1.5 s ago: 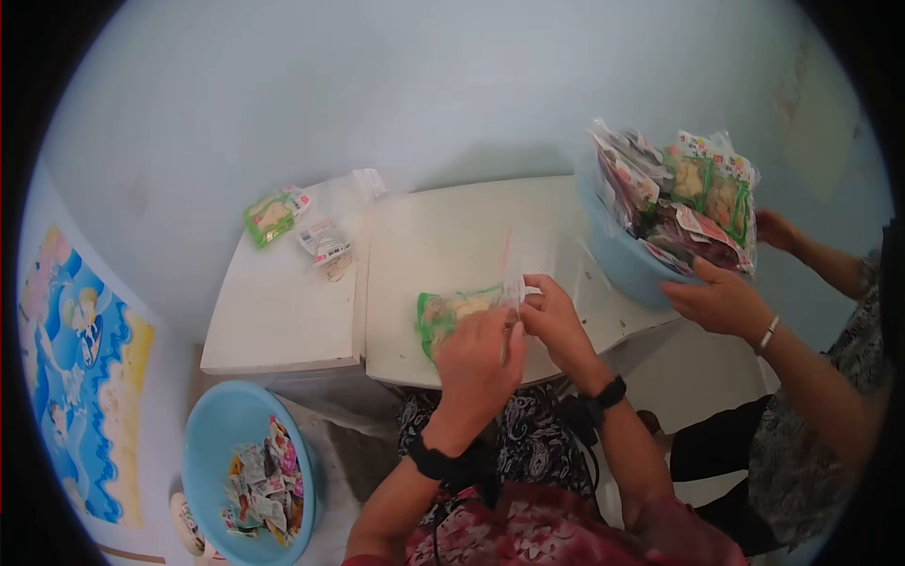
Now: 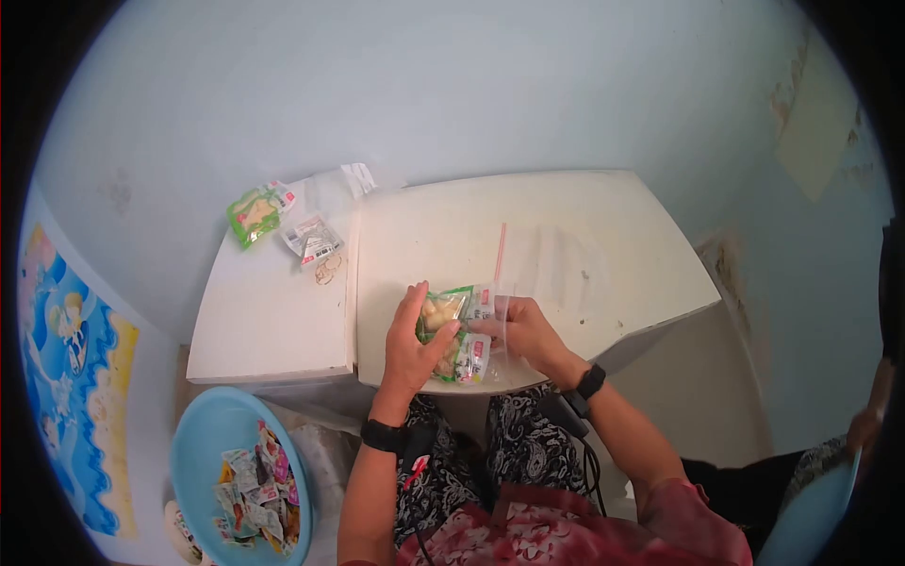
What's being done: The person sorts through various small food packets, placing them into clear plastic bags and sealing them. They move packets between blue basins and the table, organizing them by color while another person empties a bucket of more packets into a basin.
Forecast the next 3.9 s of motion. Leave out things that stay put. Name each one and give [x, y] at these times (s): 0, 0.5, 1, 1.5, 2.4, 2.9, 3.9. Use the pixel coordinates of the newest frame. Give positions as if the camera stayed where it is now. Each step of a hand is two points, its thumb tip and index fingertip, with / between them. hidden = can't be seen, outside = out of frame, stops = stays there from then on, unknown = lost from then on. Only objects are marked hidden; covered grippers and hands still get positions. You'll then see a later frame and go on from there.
clear zip bag of green snack packets: [458, 337] [463, 332] [461, 334] [462, 334] [464, 319] stops
left hand: [449, 324]/[422, 283] [447, 325]/[428, 301] [435, 317]/[417, 288] [472, 270]/[471, 271] [422, 302]/[393, 240] [464, 335]/[454, 301] [481, 350]/[430, 274]
right hand: [476, 323]/[470, 317] [505, 341]/[510, 338] [515, 351]/[542, 319] [512, 346]/[516, 331] [515, 239]/[517, 244] [532, 294]/[513, 285] [493, 341]/[502, 313]

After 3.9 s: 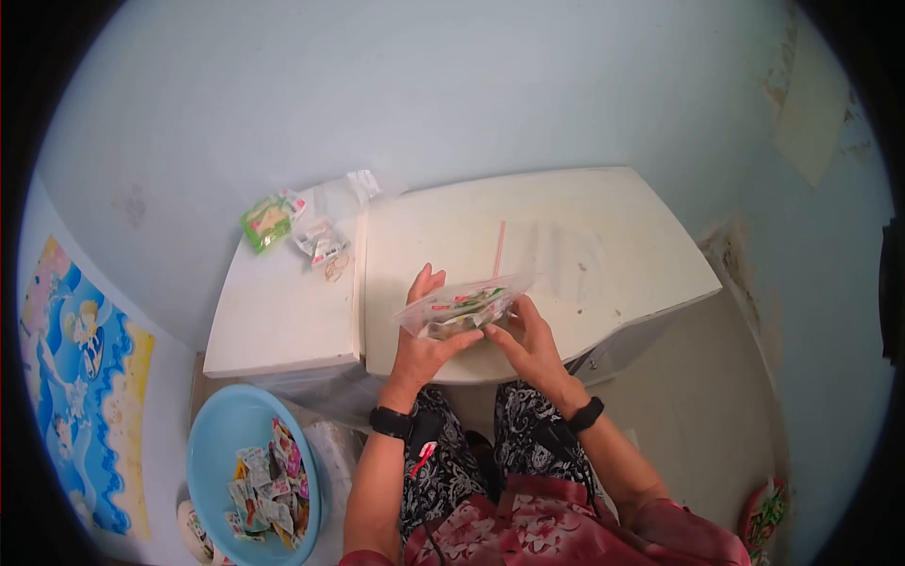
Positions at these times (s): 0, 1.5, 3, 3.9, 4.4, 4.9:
clear zip bag of green snack packets: [467, 308] [449, 317] [461, 302] [464, 300] [469, 305] [468, 311]
left hand: [479, 337]/[429, 267] [473, 338]/[433, 280] [439, 292]/[433, 293] [425, 271]/[441, 287] [439, 273]/[440, 277] [433, 288]/[409, 242]
right hand: [490, 328]/[499, 303] [433, 310]/[429, 309] [482, 295]/[472, 292] [487, 300]/[483, 287] [493, 281]/[494, 291] [501, 283]/[509, 282]

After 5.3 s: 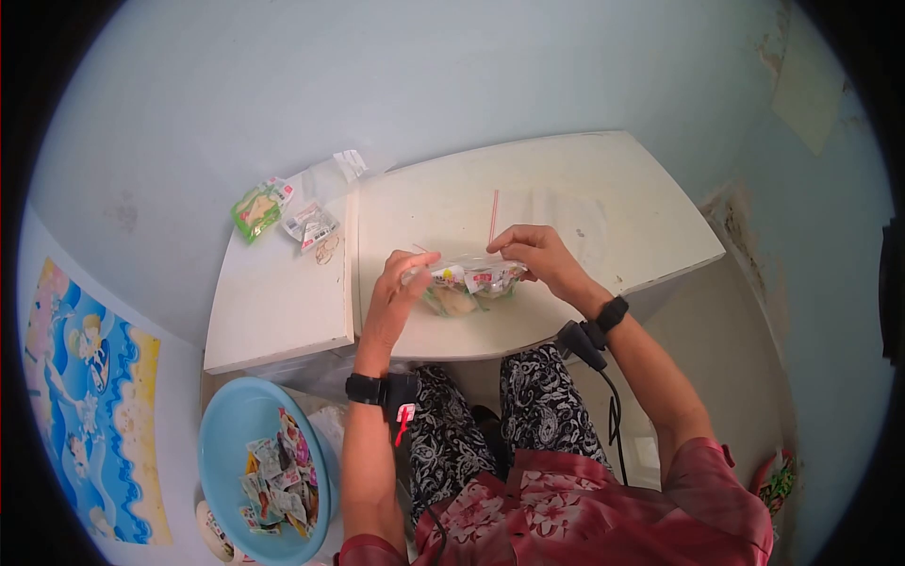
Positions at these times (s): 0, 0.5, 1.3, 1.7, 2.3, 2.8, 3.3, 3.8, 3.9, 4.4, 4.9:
clear zip bag of green snack packets: [465, 283] [466, 280] [431, 267] [332, 291] [226, 278] [244, 267] stops
empty clear zip bag with red strip: [549, 224] [549, 224] [549, 224] [549, 224] [549, 224] [549, 224] [549, 224] [549, 224] [546, 216] [475, 256] [477, 249]
left hand: [434, 278]/[433, 259] [456, 294]/[448, 273] [437, 306]/[429, 273] [330, 331]/[329, 303] [207, 290]/[219, 286] [219, 273]/[216, 288] [298, 426]/[293, 420] [457, 336]/[455, 329] [465, 315]/[462, 307] [454, 287]/[448, 275] [449, 289]/[451, 294]
right hand: [505, 253]/[490, 250] [519, 286]/[502, 268] [480, 269]/[483, 269] [383, 278]/[383, 283] [247, 267]/[259, 277] [270, 272]/[269, 265] [433, 357]/[426, 348] [504, 248]/[511, 233] [514, 245]/[521, 234] [476, 274]/[473, 270] [463, 277]/[466, 279]

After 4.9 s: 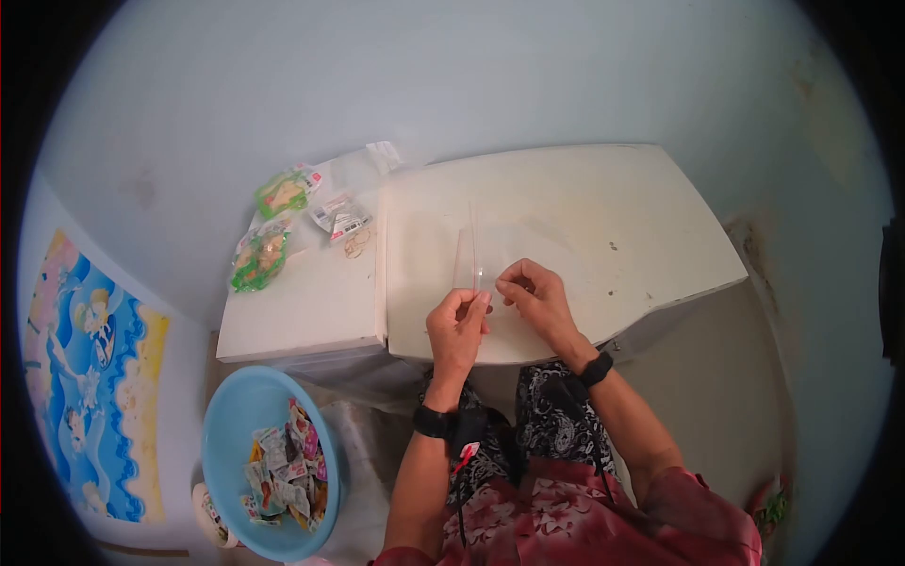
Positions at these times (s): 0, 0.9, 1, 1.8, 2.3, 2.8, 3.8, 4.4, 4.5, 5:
empty clear zip bag with red strip: [512, 255] [508, 277] [506, 273] [506, 281] [496, 275] [499, 271] [496, 272] [481, 292] [485, 282] [496, 277]
left hand: [484, 294]/[485, 299] [490, 294]/[485, 305] [495, 298]/[487, 310] [484, 294]/[487, 298] [482, 293]/[489, 294] [481, 297]/[486, 299] [486, 301]/[487, 303] [485, 313]/[486, 316] [493, 310]/[495, 312] [473, 333]/[477, 334]
right hand: [499, 283]/[502, 285] [499, 303]/[504, 293] [491, 295]/[498, 290] [493, 291]/[490, 293] [492, 287]/[490, 292] [491, 287]/[489, 293] [497, 296]/[500, 298] [508, 283]/[511, 282] [507, 295]/[508, 278] [521, 276]/[514, 267]

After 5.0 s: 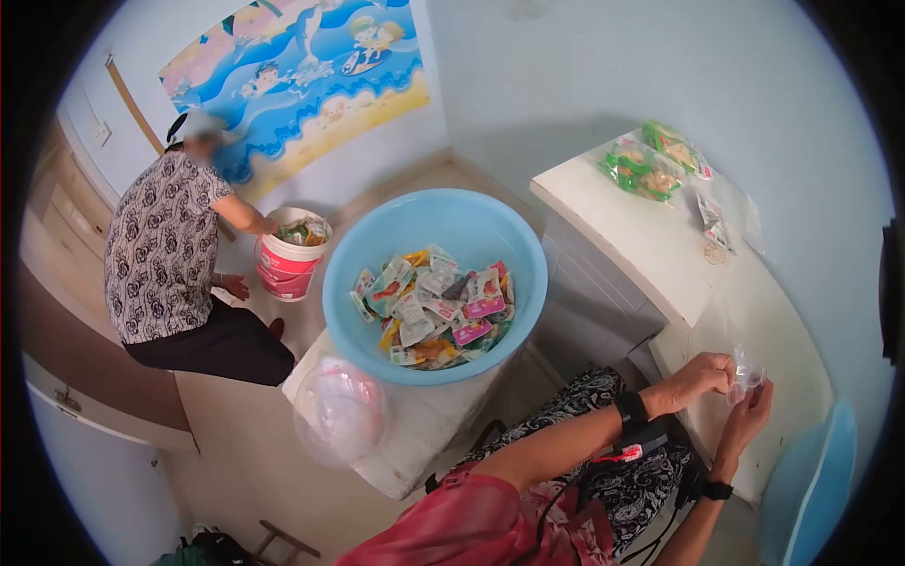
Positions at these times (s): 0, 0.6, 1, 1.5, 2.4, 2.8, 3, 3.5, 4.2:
empty clear zip bag with red strip: [742, 371] [735, 374] [734, 379] [730, 381] [727, 378] [728, 381] [737, 386] [745, 378] [769, 382]
left hand: [725, 383]/[723, 387] [711, 368]/[717, 347] [552, 355]/[565, 365] [443, 350]/[447, 352] [442, 353]/[440, 348] [441, 358]/[438, 351] [445, 362]/[451, 361] [677, 415]/[678, 389] [771, 350]/[771, 347]
right hand: [751, 388]/[754, 378] [759, 388]/[756, 385] [758, 387]/[753, 388] [756, 381]/[752, 384] [754, 381]/[750, 383] [754, 386]/[753, 384] [762, 385]/[760, 380] [780, 386]/[786, 385] [794, 415]/[817, 399]

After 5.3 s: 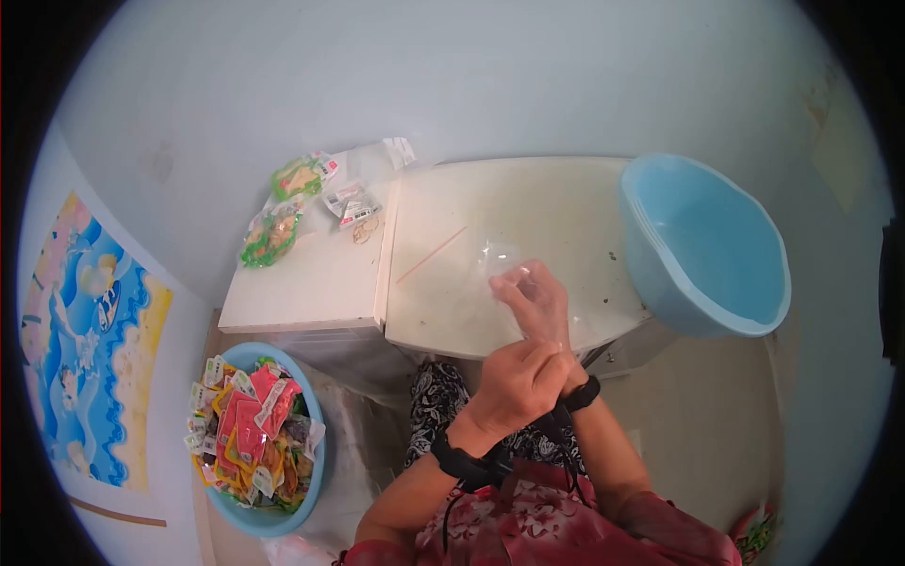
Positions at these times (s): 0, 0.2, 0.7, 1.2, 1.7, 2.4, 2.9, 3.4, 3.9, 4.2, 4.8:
empty clear zip bag with red strip: [520, 290] [528, 294] [522, 284] [491, 285] [399, 285] [356, 351] [363, 367] [423, 324] [500, 282] [502, 294] [502, 294]
empty clear zip bag with red strip: [461, 287] [461, 287] [461, 287] [461, 287] [473, 295] [456, 218] [434, 195] [439, 202] stops
left hand: [556, 363]/[564, 359] [548, 364]/[553, 356] [533, 362]/[531, 354] [491, 350]/[490, 348] [354, 302]/[343, 305] [302, 395]/[292, 400] [305, 401]/[294, 400] [382, 329]/[370, 314] [276, 261]/[276, 258] [229, 244]/[239, 276] [268, 221]/[257, 241]
right hand: [496, 285]/[495, 268] [516, 273]/[496, 254] [523, 257]/[497, 234] [457, 268]/[459, 234] [496, 306]/[499, 263] [465, 216]/[465, 217] [425, 205]/[412, 198] [472, 322]/[475, 265] [549, 279]/[553, 256] [557, 279]/[562, 255] [593, 281]/[596, 259]

